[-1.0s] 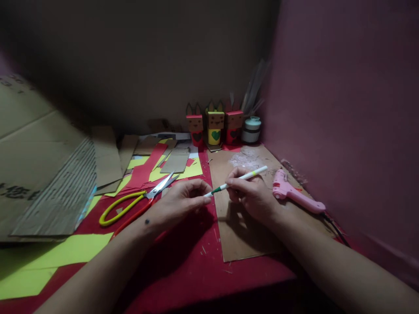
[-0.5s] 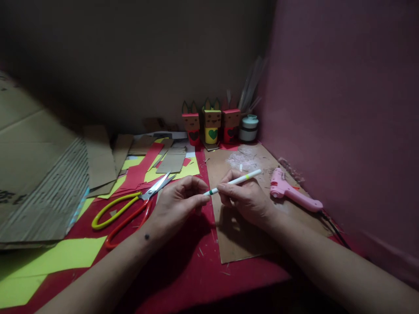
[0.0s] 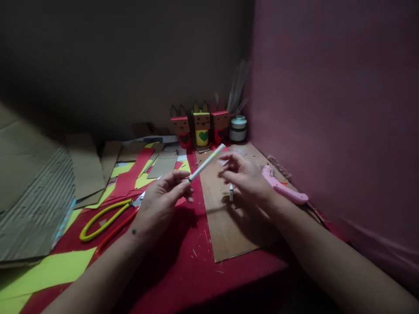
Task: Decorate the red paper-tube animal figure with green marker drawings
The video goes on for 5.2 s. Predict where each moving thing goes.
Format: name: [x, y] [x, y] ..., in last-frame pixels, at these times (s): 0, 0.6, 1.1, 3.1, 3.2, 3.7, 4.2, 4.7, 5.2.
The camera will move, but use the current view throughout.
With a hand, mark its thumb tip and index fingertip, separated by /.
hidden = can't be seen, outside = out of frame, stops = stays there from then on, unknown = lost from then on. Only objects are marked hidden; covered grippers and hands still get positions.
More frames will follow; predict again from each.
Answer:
white marker with green tip: [206, 163] [200, 171] [200, 175] hidden hidden hidden hidden hidden hidden
white marker cap: [189, 181] [189, 187] [199, 194] hidden hidden hidden hidden hidden hidden
white marker with dark band: [231, 192] [232, 179] [205, 183] hidden hidden hidden hidden hidden hidden
corrugated cardboard rectangle: [164, 165] [164, 165] [164, 165] [164, 165] [164, 165] [164, 165] [164, 165] [164, 165] [206, 174]
left hand: [194, 183]/[192, 179] [196, 186]/[194, 185] [209, 194]/[207, 194] [212, 214]/[220, 212] [214, 213]/[221, 211] [206, 208]/[214, 208] [161, 171]/[157, 166] [161, 161]/[158, 160] [192, 173]/[193, 162]
right hand: [218, 171]/[216, 164] [229, 182]/[225, 168] [198, 181]/[205, 179] unknown

